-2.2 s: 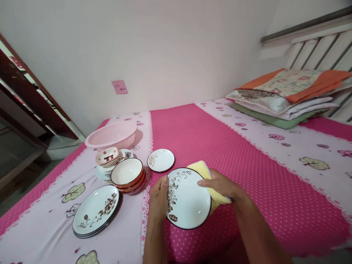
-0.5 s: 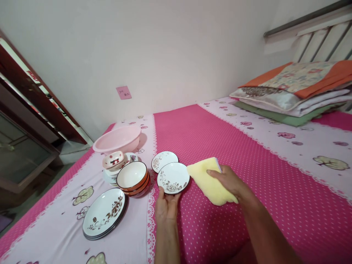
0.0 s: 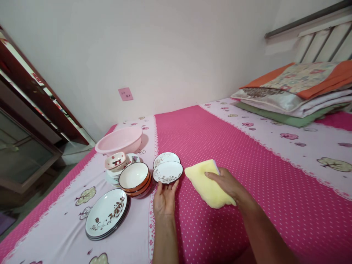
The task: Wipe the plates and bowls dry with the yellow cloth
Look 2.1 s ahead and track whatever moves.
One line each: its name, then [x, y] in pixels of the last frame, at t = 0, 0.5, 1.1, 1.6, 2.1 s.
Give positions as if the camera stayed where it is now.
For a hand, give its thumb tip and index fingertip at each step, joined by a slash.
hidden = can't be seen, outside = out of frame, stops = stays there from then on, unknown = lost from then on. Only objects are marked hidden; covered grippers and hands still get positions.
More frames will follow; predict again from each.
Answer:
small white floral plate with dark rim: [168, 172] [169, 172] [168, 167] [167, 164] [167, 164]
left hand: [161, 180]/[159, 173] [163, 179]/[163, 172] [164, 179]/[168, 177] [164, 179]/[166, 178] [173, 177]/[176, 173]

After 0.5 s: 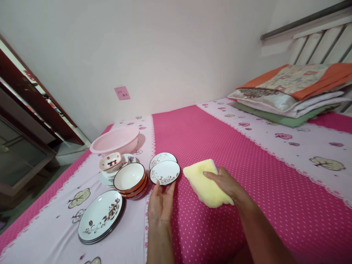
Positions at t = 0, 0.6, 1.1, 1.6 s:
small white floral plate with dark rim: [165, 173] [164, 168] [163, 164] [163, 164]
left hand: [159, 180]/[160, 173] [161, 180]/[164, 178] [161, 180]/[162, 179] [169, 177]/[172, 174]

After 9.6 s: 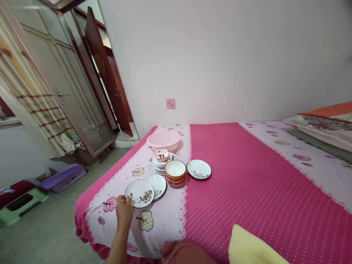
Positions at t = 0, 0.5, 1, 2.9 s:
yellow cloth: hidden hidden [272, 217] [199, 181]
small white floral plate with dark rim: [140, 194] [163, 211] [207, 175] [204, 170]
left hand: [130, 195]/[130, 196] [154, 205]/[157, 200] [187, 170]/[196, 164] [190, 175]/[202, 168]

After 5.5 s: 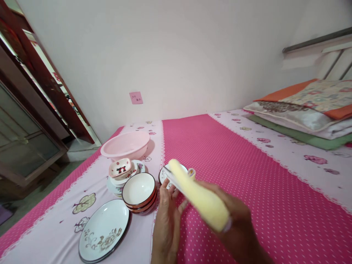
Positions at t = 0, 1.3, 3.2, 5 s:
yellow cloth: [199, 194] [218, 197] [177, 202] [203, 183]
small white floral plate with dark rim: [175, 180] [183, 207] [192, 179] [185, 191]
left hand: [166, 184]/[172, 175] [178, 192]/[174, 188] [176, 194]/[192, 198] [166, 188]/[173, 175]
right hand: [197, 203]/[196, 187] [224, 198]/[220, 191] [193, 225]/[173, 204] [211, 200]/[198, 178]

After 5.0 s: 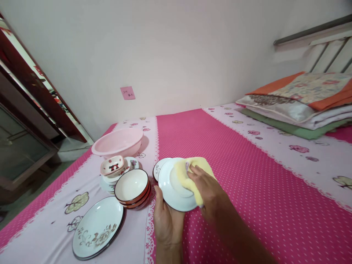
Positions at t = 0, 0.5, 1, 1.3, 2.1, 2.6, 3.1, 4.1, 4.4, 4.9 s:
yellow cloth: [194, 176] [188, 187] [183, 211] [188, 190] [212, 191] [190, 190] [205, 176] stops
small white floral plate with dark rim: [177, 185] [200, 176] [175, 177] [204, 175] [179, 181] [178, 180] [174, 180] [169, 175] [168, 173] [167, 172]
left hand: [158, 183]/[165, 170] [169, 188]/[175, 177] [146, 188]/[167, 179] [164, 190]/[170, 185] [158, 181]/[163, 170] [169, 180]/[179, 175] [168, 187]/[167, 180] [166, 185]/[164, 182] [166, 185]/[163, 181] [164, 185]/[163, 179]
right hand: [201, 192]/[188, 172] [176, 198]/[166, 186] [172, 244]/[165, 232] [178, 215]/[164, 197] [203, 175]/[194, 166] [197, 194]/[187, 190] [208, 182]/[200, 172] [207, 176]/[205, 167] [207, 177]/[204, 169] [208, 178]/[204, 171]

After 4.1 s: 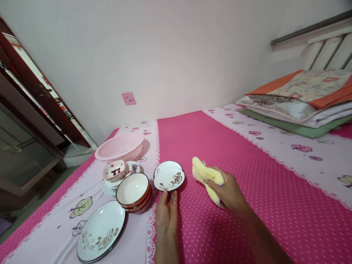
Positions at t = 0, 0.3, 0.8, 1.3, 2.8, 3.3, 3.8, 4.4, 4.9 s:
yellow cloth: [207, 179] [206, 180] [206, 180] [206, 181] [204, 183] stops
left hand: [167, 189]/[164, 185] [166, 189]/[164, 184] [164, 188]/[163, 183] [161, 187]/[162, 182] [164, 188]/[168, 183] [169, 188]/[173, 180] stops
right hand: [206, 178]/[204, 170] [206, 179]/[203, 172] [207, 180]/[204, 173] [205, 181]/[203, 175] [203, 183]/[201, 177] stops

